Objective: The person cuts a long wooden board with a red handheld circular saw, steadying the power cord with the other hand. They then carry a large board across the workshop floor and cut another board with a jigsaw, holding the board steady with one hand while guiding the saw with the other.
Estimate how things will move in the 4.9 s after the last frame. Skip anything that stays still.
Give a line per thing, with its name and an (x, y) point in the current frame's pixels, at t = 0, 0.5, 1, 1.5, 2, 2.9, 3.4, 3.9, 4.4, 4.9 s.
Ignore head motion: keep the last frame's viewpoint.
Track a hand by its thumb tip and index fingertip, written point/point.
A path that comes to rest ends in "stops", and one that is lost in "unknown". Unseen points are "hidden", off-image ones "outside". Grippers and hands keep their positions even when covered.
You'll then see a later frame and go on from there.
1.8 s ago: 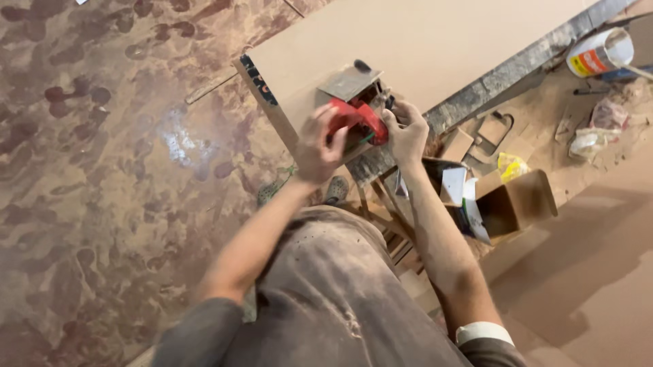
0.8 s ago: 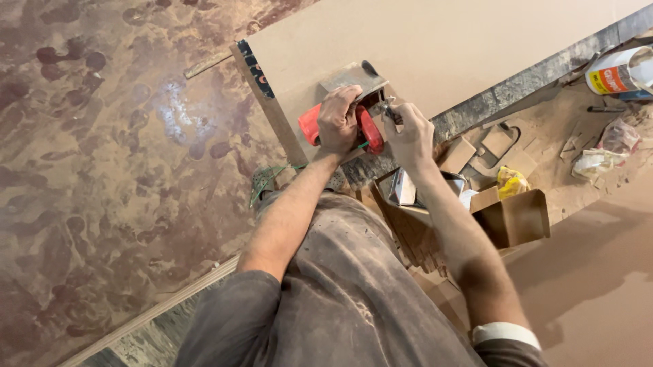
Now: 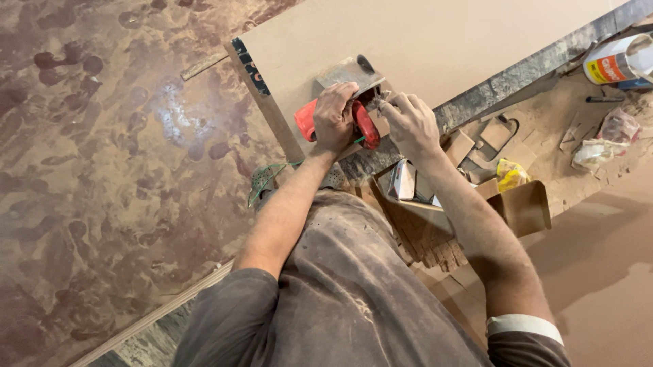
red handheld circular saw: (349, 106) (351, 103) (352, 101) (353, 100) (356, 100) (340, 92) (344, 90) (339, 165) (352, 180) (348, 177)
green power cord: (357, 141) (357, 141) (357, 141) (357, 141) (350, 138) (338, 134) (294, 183) (300, 248) (315, 261) (318, 259)
left hand: (353, 95)/(353, 86) (356, 92)/(356, 83) (356, 90)/(356, 80) (358, 89)/(358, 80) (356, 81)/(360, 68) (336, 157)/(324, 130) (255, 214)/(254, 214) (245, 266)/(247, 262) (274, 294)/(272, 294) (279, 296)/(277, 296)
right hand: (390, 114)/(383, 104) (390, 96)/(388, 104) (386, 96)/(391, 98) (388, 95)/(391, 100) (392, 86)/(389, 98) (383, 119)/(349, 132) (380, 97)/(376, 94) (350, 168)/(340, 157) (359, 190)/(355, 185) (357, 180)/(349, 174)

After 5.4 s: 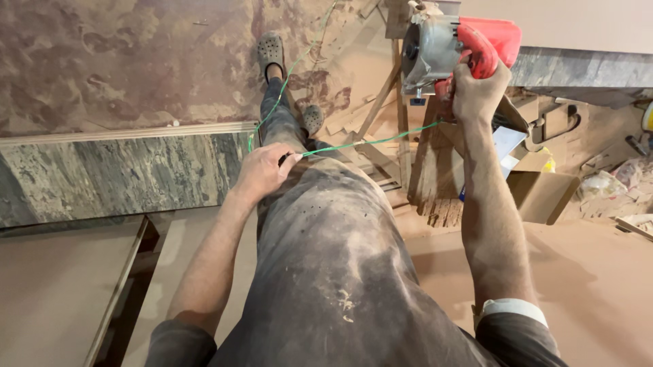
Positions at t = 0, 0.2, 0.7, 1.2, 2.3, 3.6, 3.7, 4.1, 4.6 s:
red handheld circular saw: (456, 53) (457, 50) (457, 35) (457, 32) outside outside outside outside outside
green power cord: (342, 147) (340, 143) (341, 135) (338, 131) (338, 113) (348, 51) (348, 44) (347, 22) outside
left hand: (299, 157)/(293, 156) (298, 154)/(293, 151) (297, 146)/(292, 145) (291, 141)/(286, 142) (290, 127)/(283, 129) (294, 72)/(289, 76) (294, 67)/(289, 71) (292, 46)/(288, 51) (290, 12)/(288, 15)
right hand: (461, 62)/(462, 40) (462, 56)/(462, 36) (465, 46)/(462, 31) (464, 46)/(462, 27) outside outside outside outside outside

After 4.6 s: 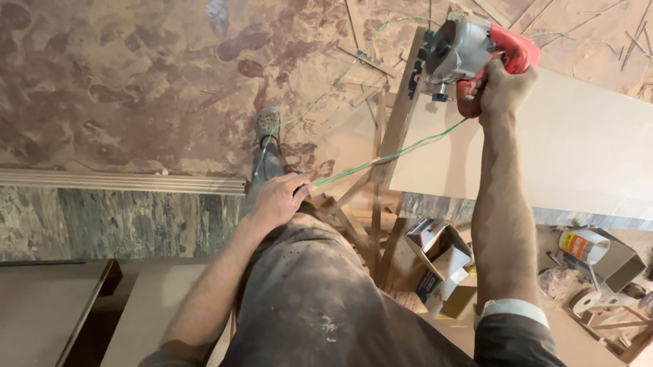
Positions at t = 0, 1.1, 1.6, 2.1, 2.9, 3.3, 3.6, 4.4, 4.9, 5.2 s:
red handheld circular saw: (476, 57) (542, 147) (478, 73) (429, 36) (439, 36) (441, 41) (443, 46) (453, 51) stops
green power cord: (355, 169) (396, 48) outside outside outside outside outside outside outside outside
left hand: (311, 187)/(308, 184) outside/(353, 1) outside outside outside outside outside outside outside outside
right hand: (495, 56)/(489, 57) (568, 174)/(561, 170) (486, 97)/(488, 96) (421, 42)/(426, 41) (432, 44)/(435, 42) (434, 51)/(436, 48) (433, 57)/(436, 52) (449, 61)/(450, 63) (448, 59)/(451, 57) (451, 62)/(457, 61)

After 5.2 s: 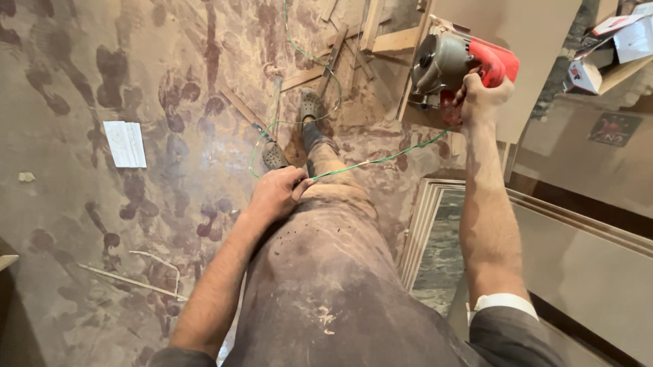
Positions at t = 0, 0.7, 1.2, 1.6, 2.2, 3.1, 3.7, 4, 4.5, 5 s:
red handheld circular saw: (461, 68) (462, 65) (462, 60) (453, 87) (455, 82) (456, 80) (460, 88) (458, 87) (464, 59) (471, 35)
green power cord: (352, 167) (355, 170) (358, 173) (356, 186) (355, 191) (353, 193) (355, 186) (358, 180) (362, 162) (366, 147)
left hand: (312, 182)/(302, 183) (315, 187)/(306, 188) (320, 192)/(310, 193) (313, 203)/(304, 202) (315, 210)/(306, 210) (316, 212)/(307, 212) (317, 200)/(309, 199) (318, 193)/(308, 192) (322, 177)/(310, 179) (325, 165)/(317, 166)
right hand: (471, 74)/(472, 69) (473, 70)/(472, 70) (472, 64)/(470, 68) (461, 93)/(461, 91) (466, 87)/(465, 90) (465, 83)/(465, 87) (469, 93)/(469, 94) (466, 93)/(464, 89) (473, 64)/(472, 61) (482, 36)/(481, 39)

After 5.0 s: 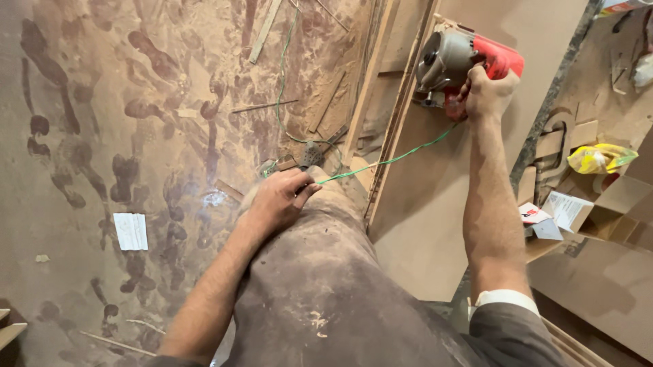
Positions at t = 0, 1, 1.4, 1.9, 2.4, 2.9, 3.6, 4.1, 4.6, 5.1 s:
red handheld circular saw: (465, 65) (480, 58) (482, 57) (490, 32) (495, 17) (495, 12) outside outside outside outside
green power cord: (357, 171) (365, 154) (370, 144) (372, 135) (377, 120) (380, 115) (391, 99) (399, 85) (396, 63) (406, 67)
left hand: (317, 188)/(309, 188) (326, 167)/(316, 166) (329, 154)/(320, 155) (331, 149)/(321, 149) (334, 134)/(324, 136) (338, 128)/(328, 130) (348, 115)/(337, 118) (357, 103)/(346, 108) (349, 80)/(341, 85) (361, 85)/(350, 89)
right hand: (475, 66)/(475, 70) (490, 60)/(488, 63) (492, 64)/(490, 64) (500, 38)/(501, 39) (505, 22)/(503, 23) (506, 18)/(503, 18) outside outside outside outside

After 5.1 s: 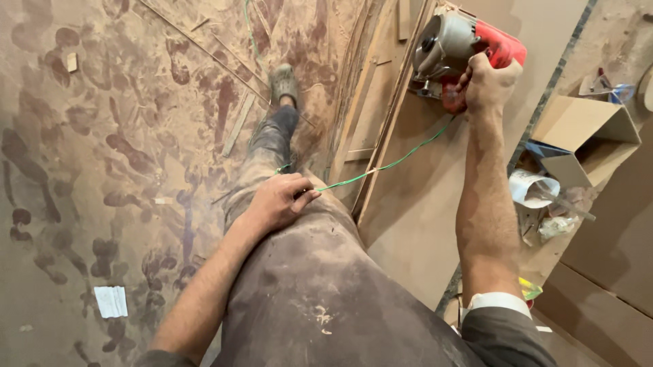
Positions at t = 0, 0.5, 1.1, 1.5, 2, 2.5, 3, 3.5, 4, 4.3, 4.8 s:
red handheld circular saw: (465, 53) (473, 46) (480, 32) (488, 12) outside outside outside outside outside outside outside
green power cord: (357, 178) (364, 161) (371, 149) (377, 130) (387, 113) (389, 93) (391, 72) (391, 54) (404, 18) (410, 5) outside
left hand: (316, 195)/(307, 195) (324, 172)/(313, 172) (328, 160)/(316, 161) (332, 142)/(321, 143) (342, 125)/(331, 127) (345, 104)/(335, 107) (346, 86)/(336, 88) (345, 66)/(334, 70) (357, 30)/(346, 35) (364, 17)/(350, 24) (372, 5)/(360, 11)
right hand: (477, 57)/(473, 63) (484, 49)/(483, 53) (491, 36)/(489, 40) (498, 18)/(498, 19) outside/(511, 0) outside outside outside outside outside outside

